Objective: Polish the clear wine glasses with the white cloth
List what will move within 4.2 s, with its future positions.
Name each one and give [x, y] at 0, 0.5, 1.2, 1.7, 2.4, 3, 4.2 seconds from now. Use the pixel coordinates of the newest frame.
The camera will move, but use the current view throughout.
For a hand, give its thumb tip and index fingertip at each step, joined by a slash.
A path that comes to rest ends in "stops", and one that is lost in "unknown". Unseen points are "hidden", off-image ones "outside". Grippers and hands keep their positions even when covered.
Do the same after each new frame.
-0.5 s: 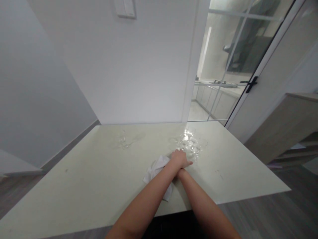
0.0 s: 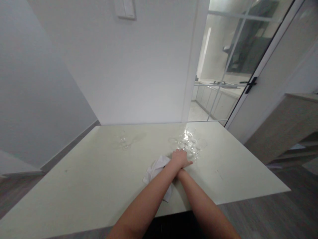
white cloth: hidden [164, 182] [162, 172] [165, 163] [168, 162] [167, 161] [164, 164]
clear wine glass: [124, 140] [124, 140] [127, 143] [162, 153] [160, 156] stops

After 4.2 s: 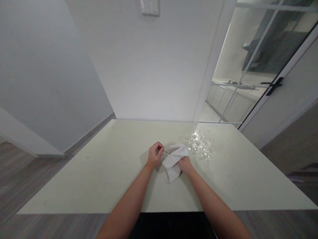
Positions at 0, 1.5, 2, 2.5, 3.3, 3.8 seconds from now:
white cloth: [174, 161] [175, 159] [173, 162] [176, 167] stops
clear wine glass: [169, 153] [170, 156] [168, 154] [174, 157] stops
right hand: [175, 158]/[172, 153] [171, 162]/[173, 151] [178, 151]/[175, 151] [174, 157]/[171, 155] [174, 158]/[171, 158] [173, 160]/[171, 160]

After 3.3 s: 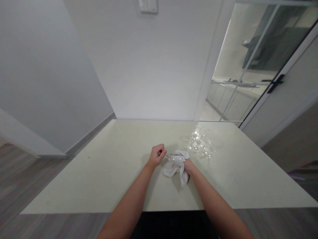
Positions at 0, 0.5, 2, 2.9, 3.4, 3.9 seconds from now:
white cloth: [177, 167] [175, 167] [180, 154] [173, 165] stops
clear wine glass: [175, 159] [174, 158] [179, 148] [172, 149] stops
left hand: [167, 150]/[162, 155] [164, 146]/[163, 154] [173, 149]/[171, 152] [172, 150]/[173, 143] [169, 147]/[170, 142] [172, 151]/[172, 143]
right hand: [175, 157]/[172, 157] [174, 159]/[171, 159] [176, 151]/[176, 150] [170, 158]/[168, 158] [171, 157]/[168, 154] [170, 159]/[168, 157]

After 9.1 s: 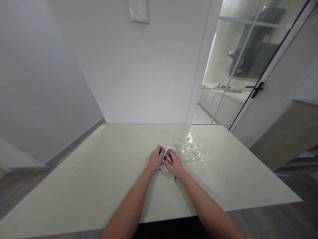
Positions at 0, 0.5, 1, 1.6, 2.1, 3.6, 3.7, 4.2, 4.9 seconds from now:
white cloth: [167, 163] [169, 163] [167, 160] [168, 165] [168, 165] [168, 165] [169, 166] [169, 173] [167, 168]
left hand: [165, 149]/[165, 152] [172, 156]/[172, 154] [170, 153]/[168, 155] [170, 153]/[171, 153] [170, 153]/[170, 153] [169, 151]/[168, 153] [168, 151]/[166, 152] [191, 135]/[192, 130] [182, 135]/[185, 134]

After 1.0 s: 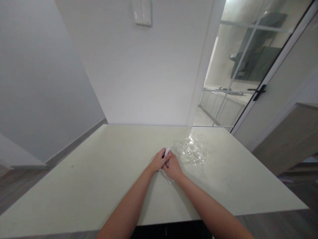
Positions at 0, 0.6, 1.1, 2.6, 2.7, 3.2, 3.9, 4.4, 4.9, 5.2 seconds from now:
white cloth: [167, 161] [168, 166] [168, 166] [168, 166] [169, 167] [169, 174] [167, 170] [162, 166] stops
bunch of clear wine glasses: [192, 146] [192, 146] [192, 146] [192, 146] [192, 146] [192, 146] [190, 141] [148, 141] [126, 145] [130, 142]
left hand: [171, 154]/[168, 156] [171, 154]/[171, 154] [171, 154]/[171, 154] [169, 152]/[168, 155] [169, 152]/[167, 153] [192, 136]/[193, 131] [183, 137]/[186, 135] [144, 137]/[145, 135] [120, 141]/[122, 137] [123, 140]/[121, 132]

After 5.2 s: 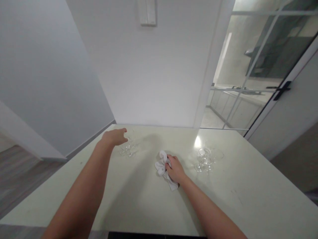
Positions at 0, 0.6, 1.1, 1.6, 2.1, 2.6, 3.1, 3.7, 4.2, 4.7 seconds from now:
white cloth: [164, 169] [164, 170] [171, 177] [171, 176] [166, 178] [162, 173] [162, 172] [162, 172] [162, 173] [165, 170]
clear wine glass: [209, 159] [209, 159] [209, 159] [208, 159] [188, 151] [138, 170] [128, 169] [117, 167] [114, 162] [114, 162]
clear wine glass: [200, 161] [200, 161] [200, 161] [199, 161] [181, 155] [132, 173] [121, 171] [108, 169] [106, 165] [106, 165]
left hand: [127, 140]/[127, 132] [153, 135]/[148, 129] [209, 152]/[217, 149] [206, 150]/[209, 153] [184, 142]/[186, 142] [126, 158]/[128, 159] unknown
right hand: [167, 164]/[165, 156] [167, 164]/[164, 157] [165, 165]/[162, 155] [164, 167]/[162, 158] [165, 170]/[161, 163] [164, 170]/[159, 164] [164, 169]/[160, 164] [164, 169]/[160, 164] [164, 170]/[160, 164] [168, 161]/[167, 158]

